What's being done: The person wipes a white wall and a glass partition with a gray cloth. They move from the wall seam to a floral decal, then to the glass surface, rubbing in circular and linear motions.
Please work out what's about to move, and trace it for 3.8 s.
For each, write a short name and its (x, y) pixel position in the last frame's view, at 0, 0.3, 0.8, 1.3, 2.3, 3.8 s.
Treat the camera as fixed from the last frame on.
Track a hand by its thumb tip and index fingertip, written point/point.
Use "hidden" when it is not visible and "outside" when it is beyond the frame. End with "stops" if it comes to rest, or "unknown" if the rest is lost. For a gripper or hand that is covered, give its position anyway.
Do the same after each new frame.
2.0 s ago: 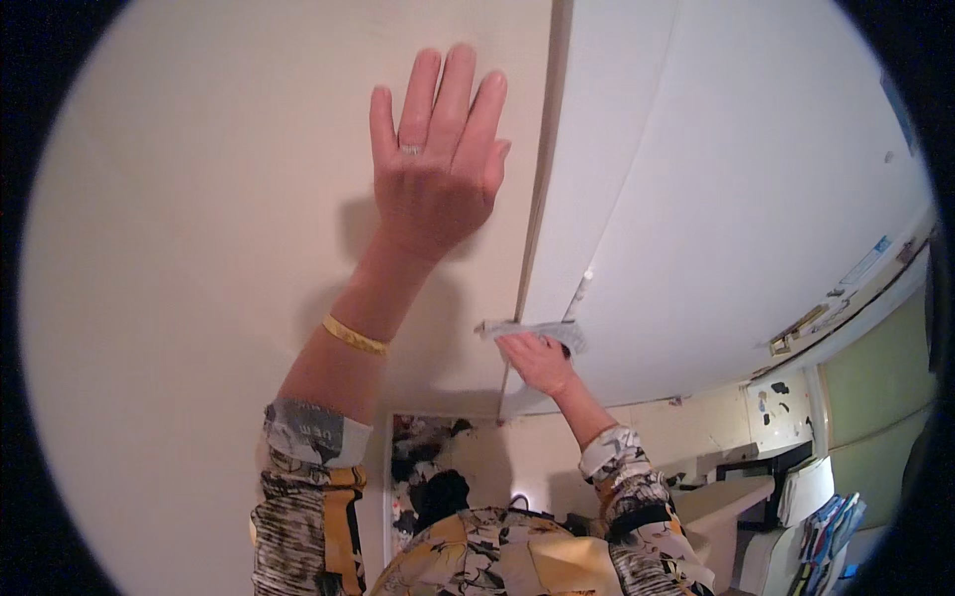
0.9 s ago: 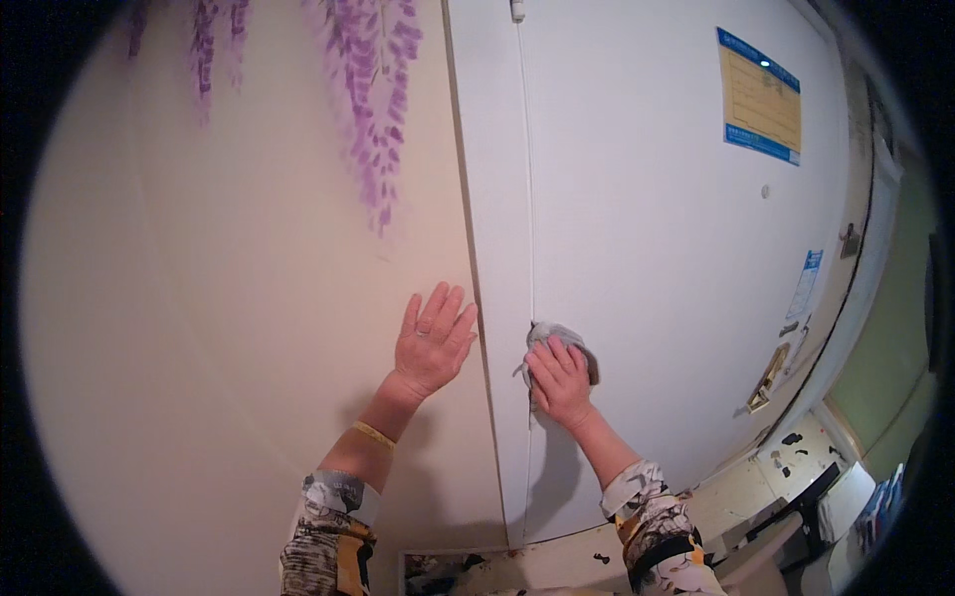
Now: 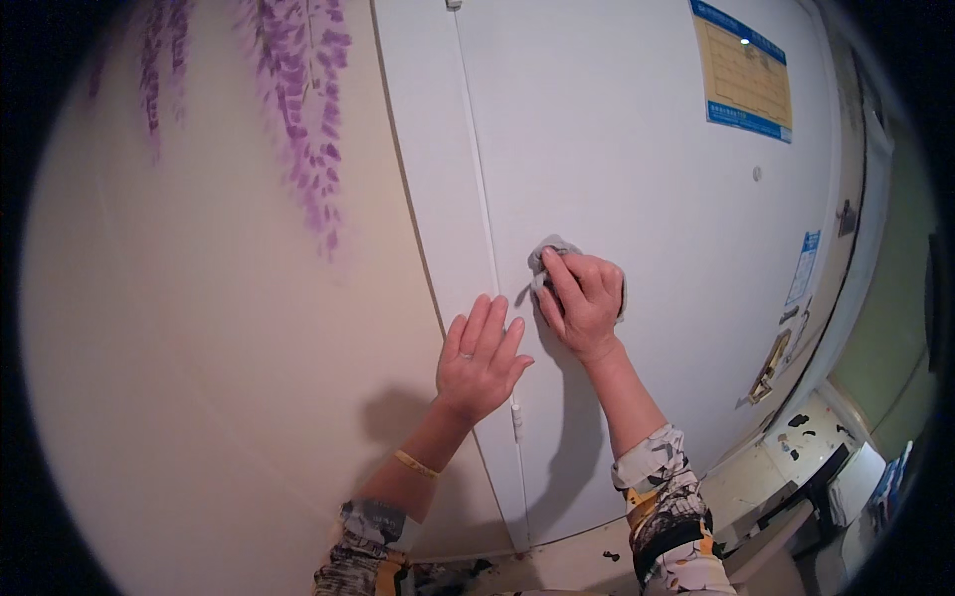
gray cloth: (573, 271) (562, 281) (543, 314) (576, 282) (631, 293) (573, 364)
left hand: (529, 357)/(517, 319) (527, 356)/(517, 321) (512, 335)/(521, 310) (511, 345)/(525, 322) (523, 344)/(526, 326) (544, 332)/(552, 313)
right hand: (541, 290)/(545, 257) (532, 304)/(523, 277) (546, 350)/(543, 326) (547, 314)/(544, 278) (619, 316)/(619, 283) (541, 391)/(540, 366)

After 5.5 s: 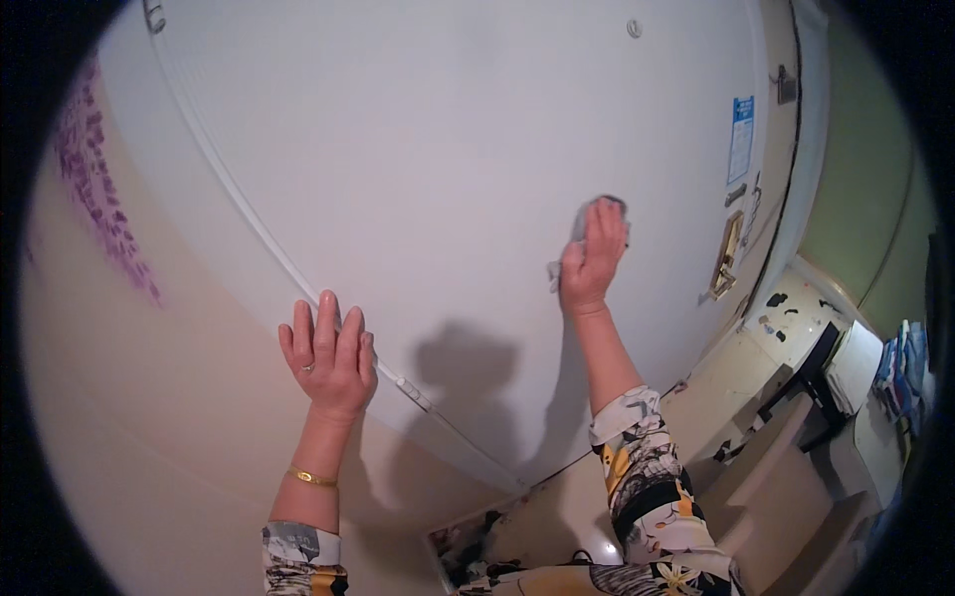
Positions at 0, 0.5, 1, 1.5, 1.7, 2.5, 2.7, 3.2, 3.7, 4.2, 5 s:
gray cloth: (591, 235) (573, 292) (458, 244) (508, 280) (527, 306) (524, 244) (498, 125) (482, 261) (442, 147) (470, 237) (405, 254)
left hand: (363, 332)/(356, 308) (413, 300)/(414, 277) (436, 300)/(434, 266) (380, 325)/(380, 294) (393, 314)/(394, 282) (418, 311)/(421, 284) (418, 304)/(422, 278) (421, 302)/(423, 276) (423, 309)/(426, 285) (426, 302)/(428, 283) (381, 351)/(376, 327)
right hand: (567, 247)/(581, 211) (563, 297)/(580, 274) (451, 270)/(453, 231) (480, 312)/(489, 282) (500, 337)/(505, 311) (509, 279)/(498, 248) (483, 180)/(464, 139) (478, 298)/(456, 270) (423, 191)/(401, 158) (468, 276)/(442, 254) (415, 291)/(383, 279)

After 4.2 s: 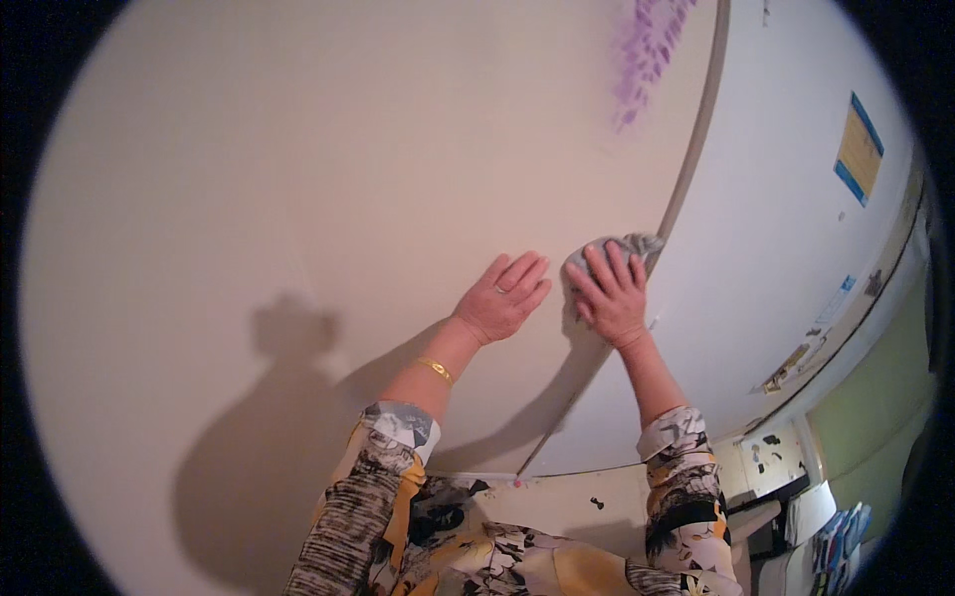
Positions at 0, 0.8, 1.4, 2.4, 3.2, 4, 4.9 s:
gray cloth: (607, 259) (540, 241) (519, 148) (396, 174) (504, 259) (280, 128) (171, 82)
left hand: (532, 299)/(546, 282) (457, 323)/(465, 297) (435, 342)/(432, 316) (384, 332)/(387, 316) (402, 345)/(402, 325) (401, 397)/(413, 383) unknown
right hand: (582, 294)/(574, 261) (528, 283)/(505, 255) (484, 211)/(465, 163) (384, 241)/(356, 197) (505, 302)/(477, 277) (286, 136)/(277, 54) (105, 181)/(100, 75)

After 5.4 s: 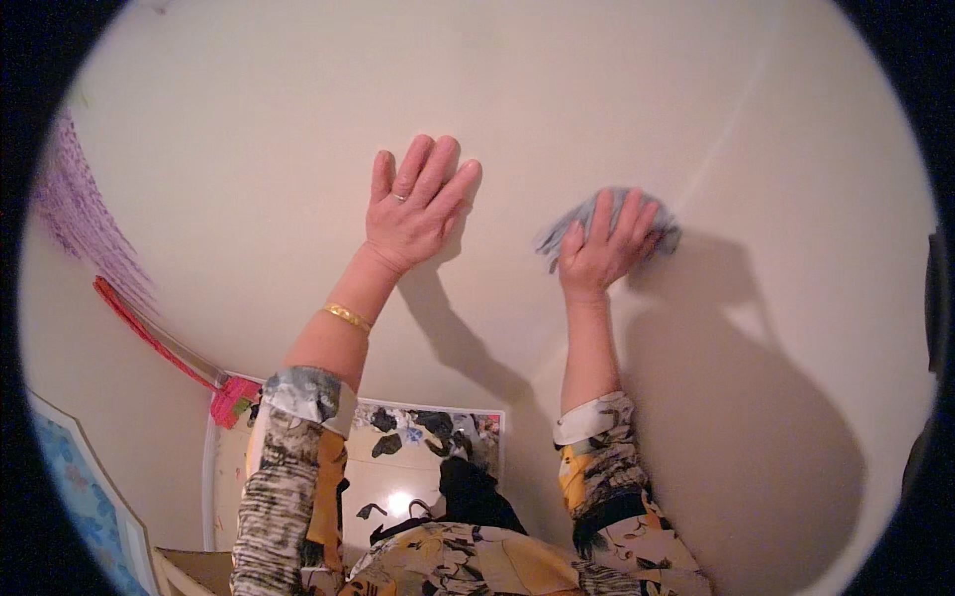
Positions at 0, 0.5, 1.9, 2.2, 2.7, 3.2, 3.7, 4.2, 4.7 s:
gray cloth: (609, 223) (563, 318) (560, 80) (497, 116) (509, 120) (507, 65) (459, 95) (448, 85) (343, 122)
left hand: (456, 194)/(472, 162) (461, 178)/(477, 142) (523, 136)/(495, 86) (496, 137)/(508, 89) (559, 148)/(517, 103) (551, 100)/(564, 50) (534, 113)/(478, 53) (523, 127)/(509, 65) (414, 141)/(378, 86)
right hand: (575, 217)/(600, 188) (536, 318)/(548, 301) (506, 125)/(504, 64) (643, 72)/(651, 41) (645, 90)/(650, 55) (639, 89)/(645, 59) (637, 91)/(644, 59) (619, 95)/(646, 63) (615, 105)/(647, 74)

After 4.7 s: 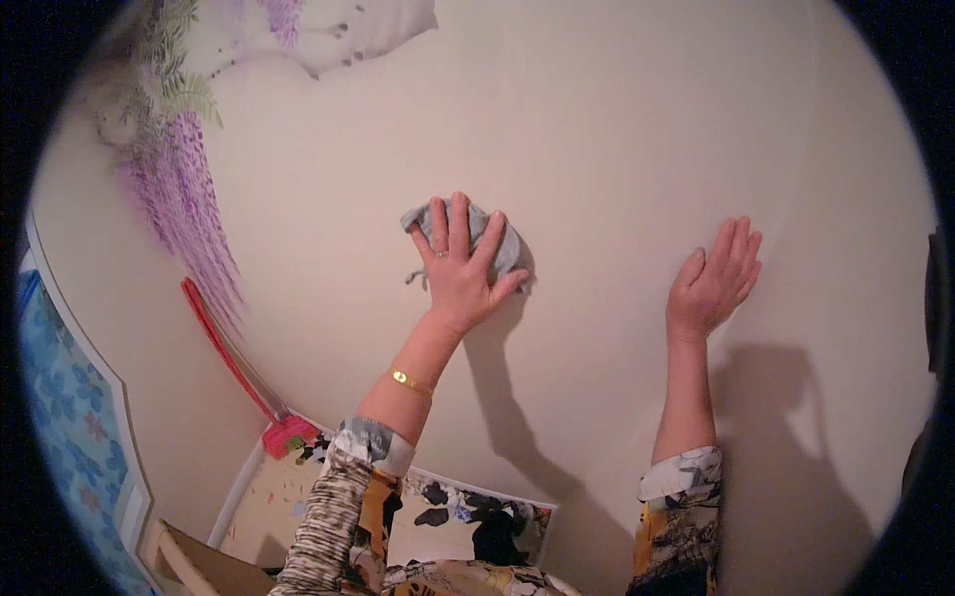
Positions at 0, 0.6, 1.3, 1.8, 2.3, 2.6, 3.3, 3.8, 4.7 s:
gray cloth: (467, 241) (520, 216) (473, 268) (614, 359) (490, 306) (397, 310) (557, 350) (610, 415) (431, 357)
left hand: (527, 269)/(501, 214) (578, 255)/(551, 188) (510, 265)/(460, 231) (628, 389)/(654, 356) (518, 328)/(519, 289) (426, 309)/(386, 280) (587, 370)/(583, 333) (601, 433)/(635, 424) (460, 360)/(424, 334)

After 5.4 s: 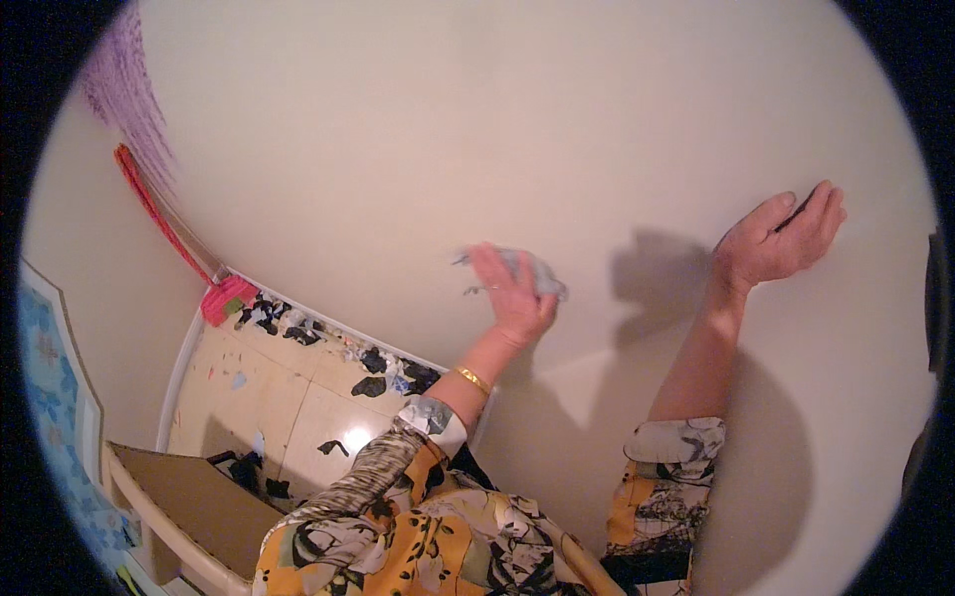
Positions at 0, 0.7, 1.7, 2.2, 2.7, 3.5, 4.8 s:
gray cloth: (515, 273) (531, 311) (502, 324) (448, 251) (585, 198) (505, 29) (457, 67)
left hand: (551, 287)/(525, 251) (526, 327)/(559, 319) (481, 302)/(462, 312) (458, 234)/(417, 243) (628, 248)/(624, 182) (545, 66)/outside (523, 77)/(478, 9)
right hand: (787, 193)/(825, 181) (785, 199)/(819, 187) (792, 199)/(821, 186) (794, 207)/(824, 194) (780, 209)/(814, 194) (658, 122)/(660, 71) (648, 116)/(652, 68)

